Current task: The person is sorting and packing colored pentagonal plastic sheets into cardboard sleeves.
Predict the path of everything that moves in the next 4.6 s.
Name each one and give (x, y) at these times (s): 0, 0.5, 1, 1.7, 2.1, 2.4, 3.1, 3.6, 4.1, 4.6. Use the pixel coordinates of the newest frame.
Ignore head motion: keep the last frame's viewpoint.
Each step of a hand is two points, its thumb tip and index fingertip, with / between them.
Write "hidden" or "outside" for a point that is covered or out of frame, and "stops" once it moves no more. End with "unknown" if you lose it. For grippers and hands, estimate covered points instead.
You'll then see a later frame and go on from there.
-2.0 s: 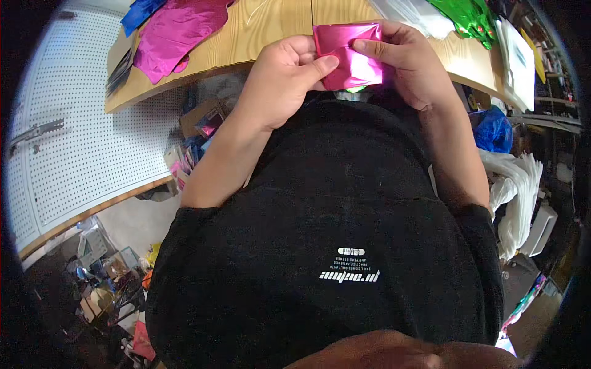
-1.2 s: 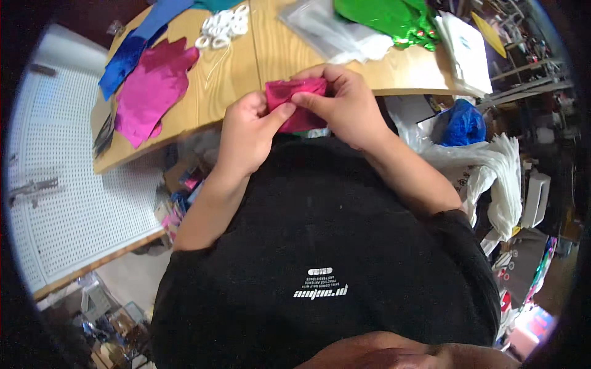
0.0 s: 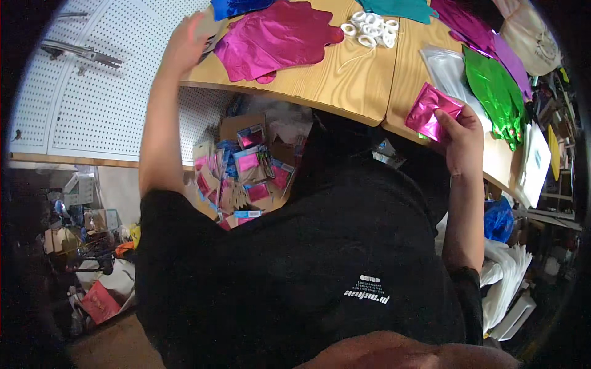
folded pink foil sheet: (433, 113) (428, 117) (428, 118) (427, 118) (427, 117) (428, 119) (428, 118) (428, 115) (437, 123) (404, 123)
cardboard sleeve with blue flap: hidden (206, 30) (205, 30) (207, 30) (210, 30) (210, 30) (204, 31) (180, 19) (367, 83) (377, 78)
left hand: (202, 25)/(200, 12) (195, 42)/(193, 39) (197, 44)/(198, 41) (193, 40)/(194, 32) (195, 41)/(199, 32) (195, 42)/(199, 36) (194, 41)/(197, 36) (168, 17)/(163, 10) (376, 130)/(376, 119) (399, 131)/(400, 118)
right hand: (440, 110)/(440, 100) (435, 114)/(434, 101) (433, 114)/(434, 101) (434, 114)/(433, 100) (433, 113)/(433, 100) (433, 114)/(434, 100) (434, 113)/(434, 99) (434, 112)/(434, 99) (448, 122)/(449, 111) (410, 124)/(412, 112)

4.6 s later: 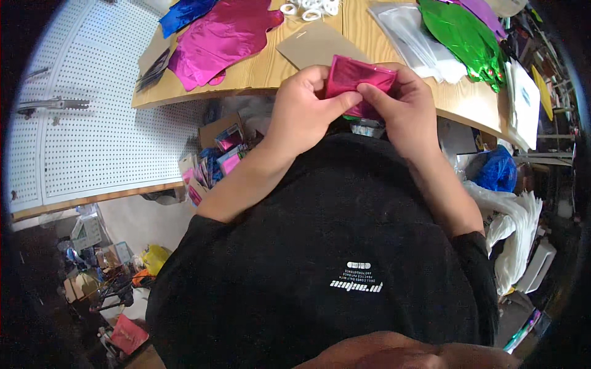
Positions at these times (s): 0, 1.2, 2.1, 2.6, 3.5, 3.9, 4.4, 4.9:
folded pink foil sheet: (360, 85) (354, 92) (364, 90) (364, 92) (376, 99) (381, 101) stops
cardboard sleeve with blue flap: (319, 46) (364, 67) (361, 76) (360, 77) (362, 89) (369, 89) stops
white ribbon coil: hidden hidden hidden hidden (293, 8) (293, 8) (292, 7) (314, 28)
left hand: (356, 94)/(355, 80) (352, 95)/(349, 83) (372, 93)/(363, 77) (365, 91)/(360, 78) (363, 104)/(347, 70) (347, 76)/(337, 51) (282, 1)/outside (299, 20)/(292, 17)
right hand: (368, 84)/(368, 71) (393, 96)/(401, 83) (389, 94)/(391, 84) (386, 98)/(389, 93) (395, 103)/(402, 92) stops

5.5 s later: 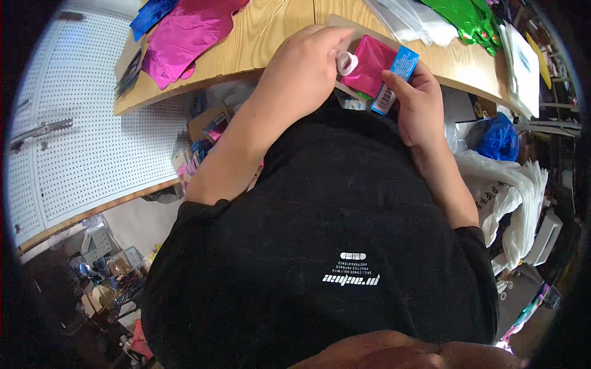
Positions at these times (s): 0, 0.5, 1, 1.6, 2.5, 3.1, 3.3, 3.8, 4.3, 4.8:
folded pink foil sheet: (369, 66) (370, 66) (373, 65) (373, 64) (368, 66) (367, 70) (367, 78) (389, 84) (425, 104) (427, 112)
cardboard sleeve with blue flap: (362, 59) (360, 59) (364, 58) (366, 58) (359, 58) (355, 61) (357, 67) (382, 72) (418, 88) (418, 97)
white ribbon coil: (346, 63) (345, 59) (358, 43) hidden hidden hidden hidden hidden hidden hidden
clear plastic bag: hidden hidden hidden hidden hidden hidden hidden hidden (415, 27) (383, 27)
left hand: (338, 48)/(346, 31) (343, 57)/(345, 42) (356, 53)/(358, 34) (362, 59)/(362, 32) (349, 63)/(345, 43) (348, 62)/(349, 50) (349, 67)/(348, 58) (368, 48)/(364, 41) (416, 20)/(422, 21) (356, 27)/(374, 17)
right hand: (385, 72)/(385, 58) (386, 72)/(387, 58) (388, 70)/(390, 58) (388, 69)/(390, 57) (388, 74)/(389, 58) (384, 80)/(384, 59) (382, 84)/(383, 62) (400, 91)/(400, 68) (436, 111)/(438, 92) (438, 121)/(440, 99)

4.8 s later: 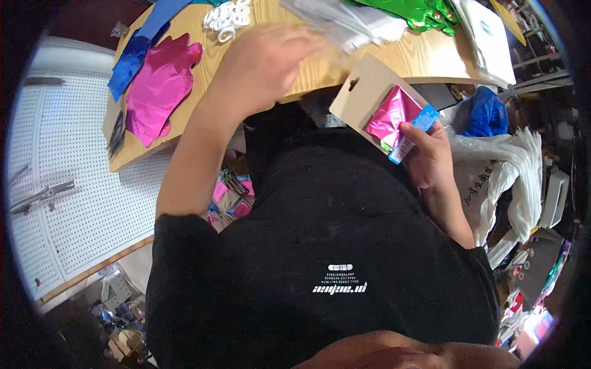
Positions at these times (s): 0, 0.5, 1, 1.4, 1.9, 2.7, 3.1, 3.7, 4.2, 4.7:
folded pink foil sheet: (392, 118) (389, 122) (382, 127) (377, 128) (372, 125) (364, 119) (359, 112) (355, 105) (353, 106) (350, 102)
cardboard sleeve with blue flap: (380, 105) (376, 111) (369, 118) (365, 120) (361, 117) (355, 112) (353, 104) (347, 95) (344, 92) (342, 90)
clear plastic bag: (325, 48) (302, 66) (299, 67) (300, 67) (296, 68) (287, 66) (278, 68) (274, 70) (266, 78) (269, 73)
left hand: (299, 57)/(314, 41) (309, 79)/(308, 63) (312, 78)/(307, 69) (315, 79)/(309, 57) (310, 79)/(302, 71) (310, 85)/(307, 81) (312, 92)/(312, 87) (309, 98)/(308, 88) (316, 91)/(319, 79) (314, 91)/(315, 77)
right hand: (404, 124)/(404, 101) (402, 128)/(400, 105) (396, 130)/(393, 107) (390, 132)/(387, 112) unknown

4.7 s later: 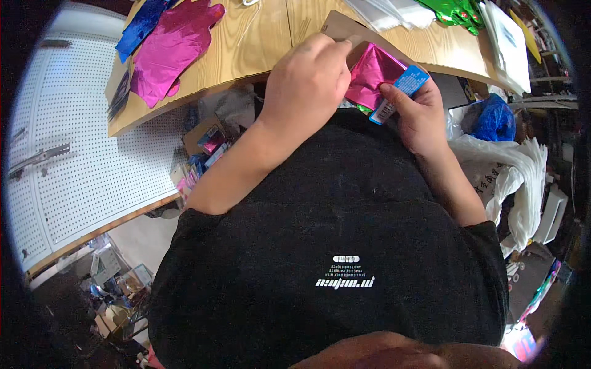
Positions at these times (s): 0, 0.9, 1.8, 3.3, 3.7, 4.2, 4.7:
folded pink foil sheet: (374, 77) (372, 66) (376, 52) (366, 51) (353, 53) (348, 43) (351, 43)
cardboard sleeve with blue flap: (368, 65) (358, 54) (358, 40) (350, 38) (340, 39) (335, 31) (352, 45)
clear plastic bag: (297, 35) (303, 38) (330, 26) (331, 27) (327, 28) (328, 25) (339, 23)
left hand: (342, 59)/(344, 45) (346, 68)/(348, 55) (338, 64)/(330, 47) (328, 51)/(300, 25) (331, 53)/(313, 30) (344, 63)/(292, 24) (343, 56)/(348, 42)
right hand: (384, 85)/(387, 68) (376, 77)/(381, 60) (391, 63)/(397, 48) (383, 62)/(388, 54) (374, 77)/(374, 66) (372, 66)/(376, 54) (364, 80)/(371, 61)

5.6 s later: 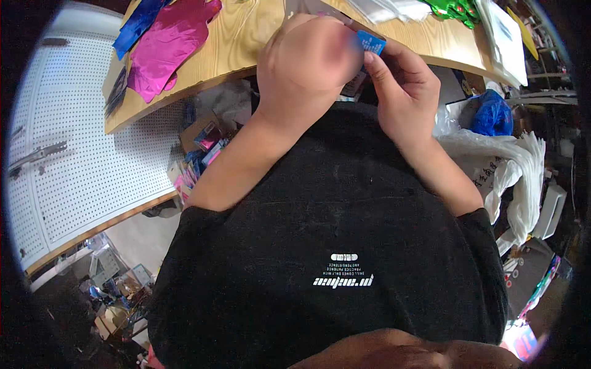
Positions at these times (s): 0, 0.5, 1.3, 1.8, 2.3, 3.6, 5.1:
folded pink foil sheet: (338, 28) (340, 20) (335, 18) (334, 16) (332, 14) hidden (344, 13)
cardboard sleeve with blue flap: (342, 32) (344, 25) (341, 25) (350, 26) (356, 27) (352, 30) (339, 13)
clear plastic bag: (321, 13) (323, 10) (321, 12) (304, 12) (298, 16) hidden (334, 9)
left hand: (338, 35)/(336, 28) (340, 34)/(340, 30) (343, 35)/(342, 30) (341, 37)/(339, 32) (351, 24)/(343, 22) (345, 21)/(338, 19) (341, 52)/(345, 43)
right hand: (364, 58)/(367, 41) (367, 50)/(371, 37) (365, 52)/(370, 43) (365, 46)/(368, 26) (365, 44)/(363, 32) (360, 40)/(362, 34) (363, 47)/(369, 35)

